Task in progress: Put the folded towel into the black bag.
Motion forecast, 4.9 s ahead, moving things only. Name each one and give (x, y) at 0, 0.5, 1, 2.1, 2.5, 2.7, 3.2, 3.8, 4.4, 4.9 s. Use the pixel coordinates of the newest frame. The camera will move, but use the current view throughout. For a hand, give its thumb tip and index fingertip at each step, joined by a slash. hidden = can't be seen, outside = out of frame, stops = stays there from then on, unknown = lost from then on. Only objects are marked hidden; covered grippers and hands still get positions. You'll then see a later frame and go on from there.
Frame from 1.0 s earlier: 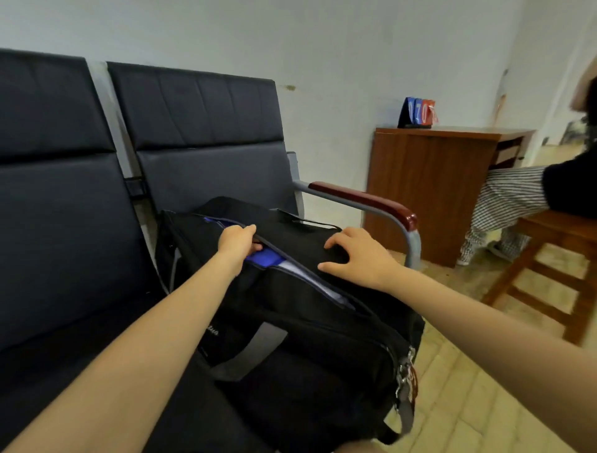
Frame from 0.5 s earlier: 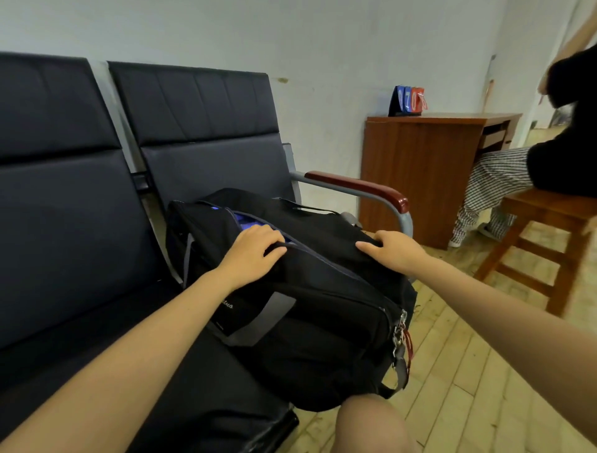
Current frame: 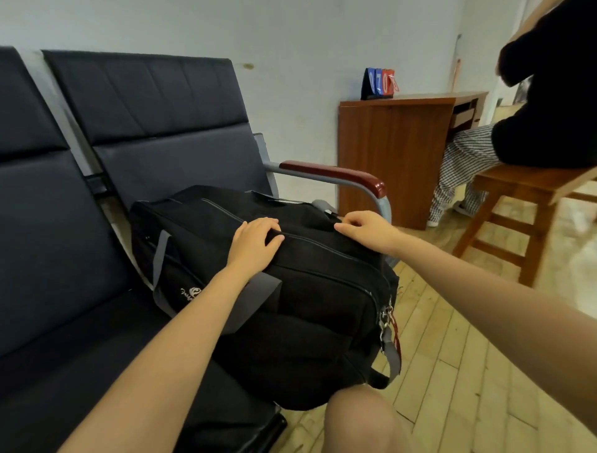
black duffel bag: (271, 290) (268, 280) (273, 279) (286, 287) (300, 295) (298, 291) (285, 293) (274, 290) (261, 281) (245, 267)
left hand: (281, 234)/(280, 231) (407, 283)/(392, 293) (420, 285)/(411, 289) (405, 256)/(413, 270) (357, 218)/(369, 227) (274, 186)/(286, 193) (244, 182)/(253, 189) (187, 193)/(199, 200) (187, 190)/(182, 200) (143, 171)/(154, 198)
right hand: (334, 224)/(338, 238) (406, 344)/(394, 339) (414, 350)/(408, 345) (384, 312)/(379, 312) (391, 296)/(394, 314) (398, 312)/(409, 333) (283, 242)/(293, 222) (270, 236)/(278, 219) (234, 219)/(247, 229) (173, 204)/(192, 203)

